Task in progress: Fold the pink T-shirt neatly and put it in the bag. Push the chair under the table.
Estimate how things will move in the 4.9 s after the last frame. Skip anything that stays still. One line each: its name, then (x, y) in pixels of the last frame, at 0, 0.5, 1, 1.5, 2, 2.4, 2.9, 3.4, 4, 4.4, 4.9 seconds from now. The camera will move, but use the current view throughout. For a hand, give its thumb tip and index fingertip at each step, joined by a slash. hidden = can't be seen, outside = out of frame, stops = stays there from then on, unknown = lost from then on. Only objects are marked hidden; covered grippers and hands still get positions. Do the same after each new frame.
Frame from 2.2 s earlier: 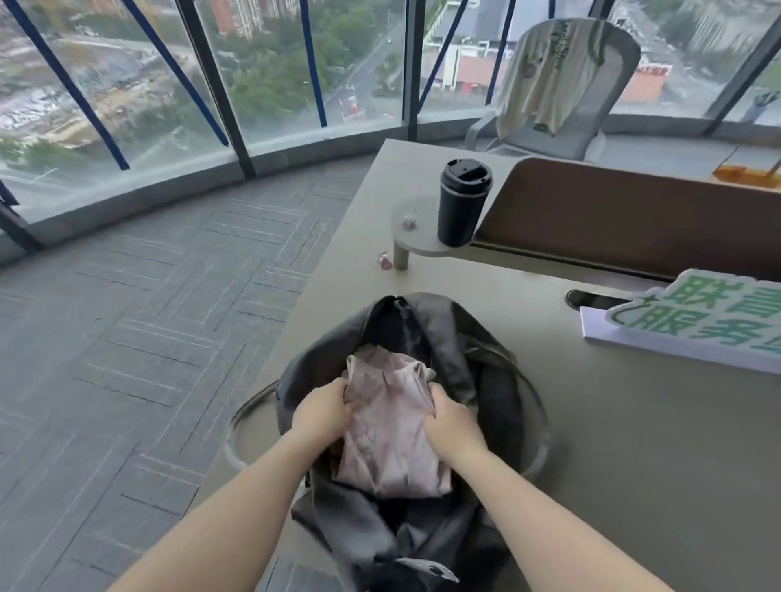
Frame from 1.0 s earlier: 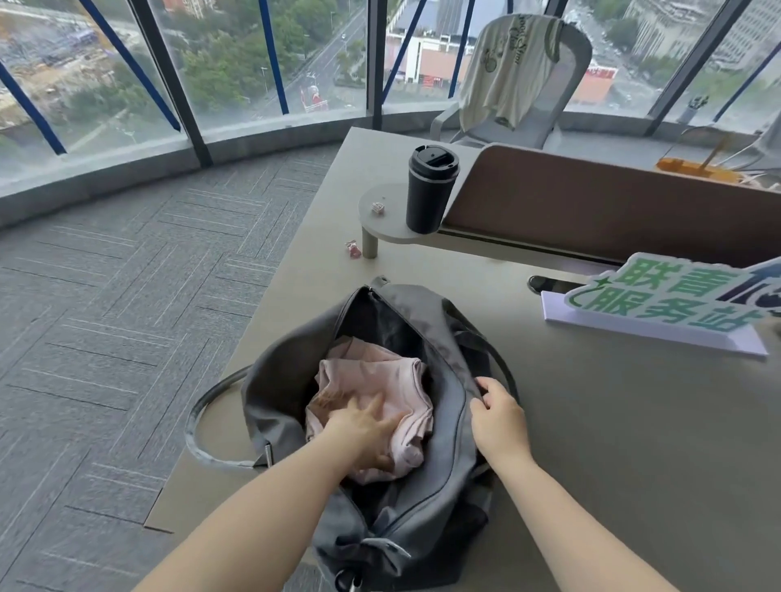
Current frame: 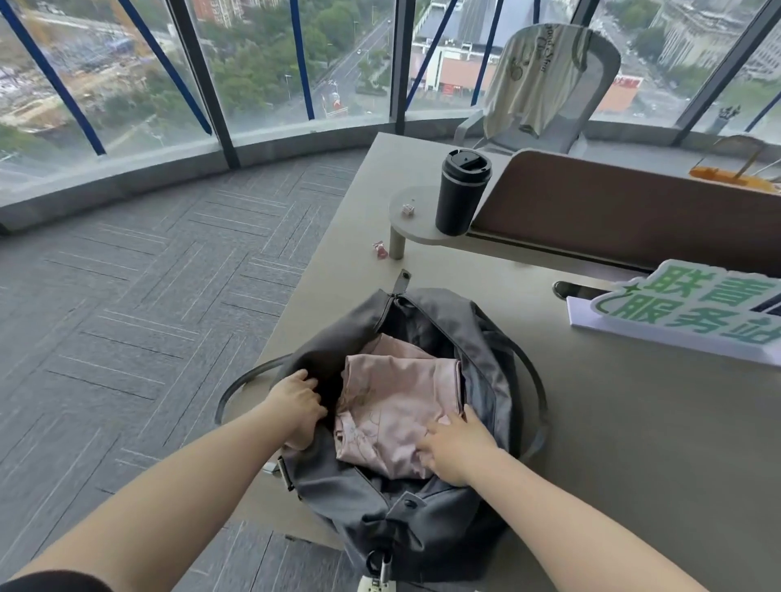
gray duffel bag: (400, 433) (395, 430) (481, 589) stops
left hand: (309, 422)/(316, 411) (317, 392)/(322, 392) (499, 420)/(490, 421) outside outside unknown
right hand: (427, 451)/(418, 436) (429, 431)/(433, 438) (545, 446)/(533, 440) outside outside unknown

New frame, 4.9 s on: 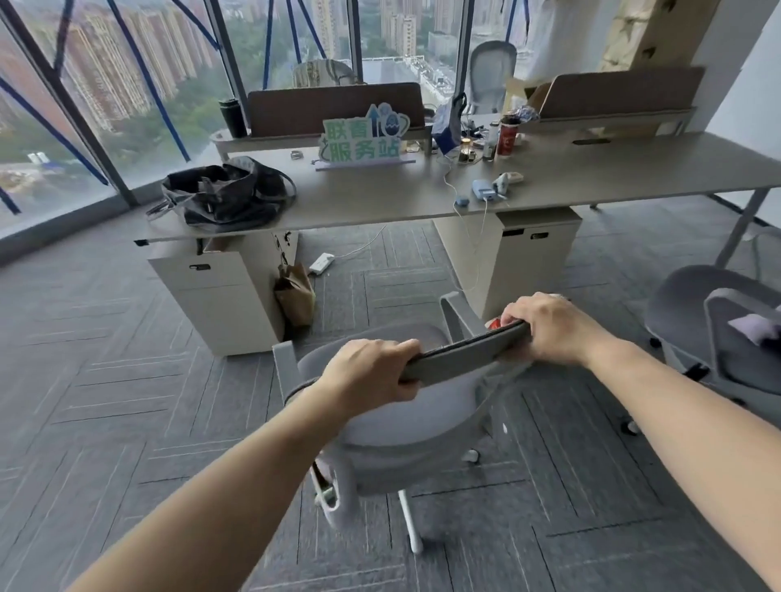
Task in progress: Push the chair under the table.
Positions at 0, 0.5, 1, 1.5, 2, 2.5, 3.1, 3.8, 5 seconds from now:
gray office chair: (397, 409) (401, 388) (388, 343) (376, 311) (379, 295) (379, 285) (374, 292) stops
left hand: (421, 378)/(414, 353) (406, 331)/(381, 319) (374, 263)/(359, 252) (361, 210)/(343, 204) (366, 192)/(348, 188) (354, 176)/(340, 172) (336, 155)/(327, 166) (203, 165)/(204, 171) (184, 177)/(185, 185)
right hand: (498, 352)/(506, 334) (476, 317)/(500, 301) (435, 255)/(454, 244) (411, 213)/(428, 198) (412, 193)/(427, 180) (397, 174)/(415, 170) (354, 150)/(359, 159) (240, 154)/(240, 160) (254, 166)/(252, 171)

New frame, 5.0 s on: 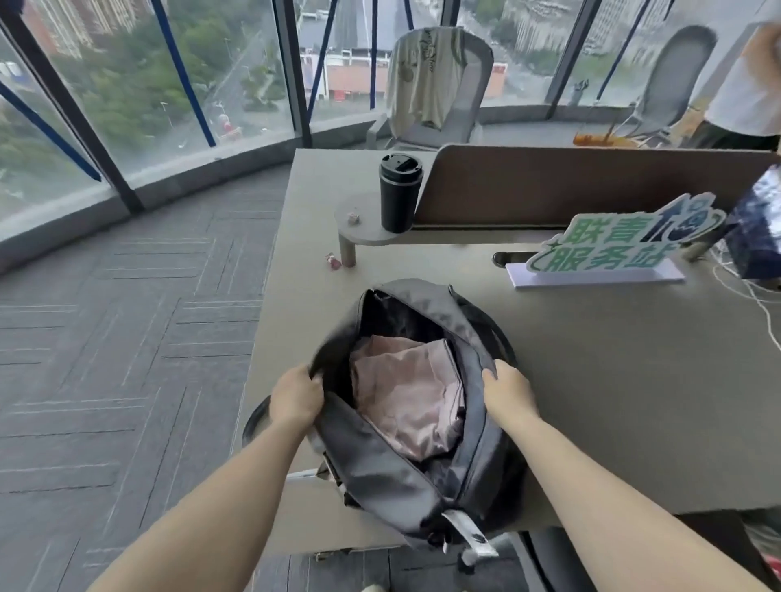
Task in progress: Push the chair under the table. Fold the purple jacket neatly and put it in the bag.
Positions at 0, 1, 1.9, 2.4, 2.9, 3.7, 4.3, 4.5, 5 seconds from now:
gray duffel bag: (412, 409) (767, 433) outside outside outside outside outside outside outside
left hand: (318, 372)/(314, 381) (701, 322)/(678, 324) outside outside outside outside outside outside outside
right hand: (492, 370)/(491, 385) outside outside outside outside outside outside outside outside

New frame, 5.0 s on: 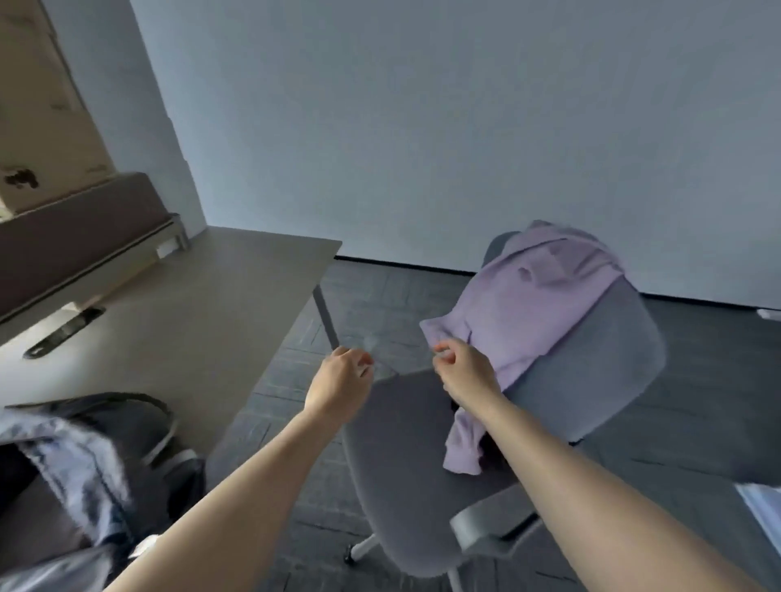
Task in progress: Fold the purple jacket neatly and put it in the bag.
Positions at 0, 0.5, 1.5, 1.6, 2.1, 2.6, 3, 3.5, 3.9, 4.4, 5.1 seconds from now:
purple jacket: (525, 311) (525, 311) (530, 290) (534, 287) (537, 278) (451, 265) (271, 309) (191, 317) (152, 250) (195, 332) (207, 340)
left hand: (366, 366)/(372, 363) (554, 327)/(545, 312) (585, 314)/(546, 269) (581, 306)/(546, 268) (546, 256)/(543, 239) (427, 224)/(418, 206) (234, 260)/(225, 243) (97, 246)/(85, 229) (81, 159)/(66, 139) (152, 300)/(145, 288) (161, 292)/(133, 290)
right hand: (439, 356)/(431, 350) (621, 297)/(609, 285) (605, 273)/(603, 253) (605, 272)/(604, 254) (596, 226)/(595, 221) (478, 175)/(468, 159) (298, 217)/(291, 205) (176, 209)/(166, 196) (148, 146)/(143, 134) (190, 275)/(182, 266) (190, 266)/(185, 264)

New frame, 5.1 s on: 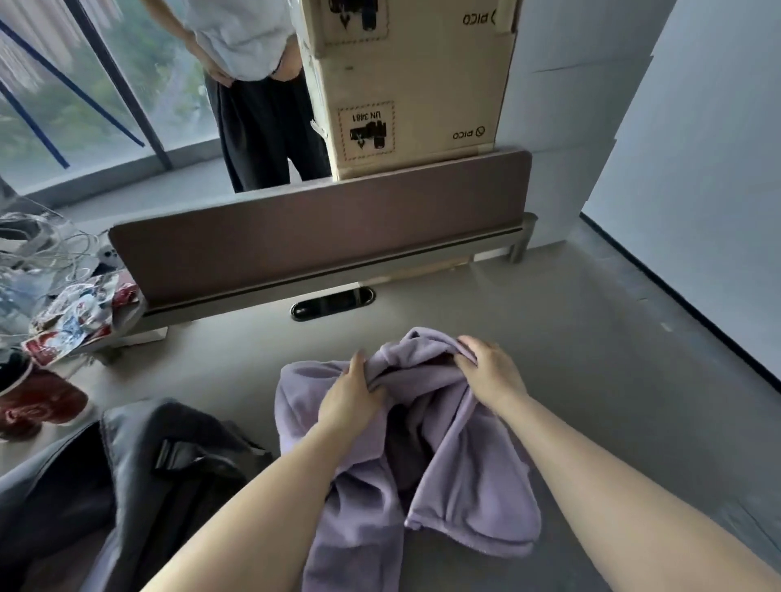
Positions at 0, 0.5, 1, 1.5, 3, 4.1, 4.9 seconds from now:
purple jacket: (409, 446) (402, 449) (397, 438) (392, 427) (416, 423) (449, 343) (444, 392)
left hand: (382, 387)/(363, 352) (358, 401)/(351, 399) (396, 455)/(394, 425) (331, 472)/(327, 458) (368, 371)/(360, 364) (394, 47)/(392, 79) (392, 314)/(399, 325)
right hand: (457, 357)/(458, 341) (430, 443)/(429, 426) (453, 447)/(471, 451) (485, 475)/(488, 445) (454, 319)/(453, 330) (442, 151)/(441, 153) (480, 191)/(483, 215)

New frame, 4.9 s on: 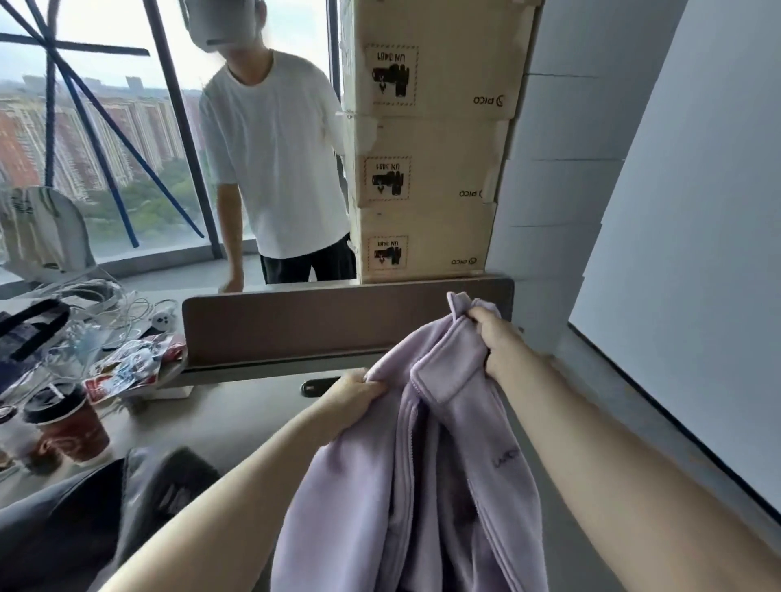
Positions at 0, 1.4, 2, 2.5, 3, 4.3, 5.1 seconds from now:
purple jacket: (421, 458) (412, 539) (418, 547) (414, 530) (412, 528) (405, 530) (398, 534)
left hand: (387, 386)/(391, 396) (373, 470)/(377, 454) outside (387, 511)/(374, 502) outside (385, 586)/(404, 571) outside
right hand: (458, 304)/(463, 321) (490, 507)/(483, 522) (513, 590)/outside (456, 523)/(451, 497) outside outside outside

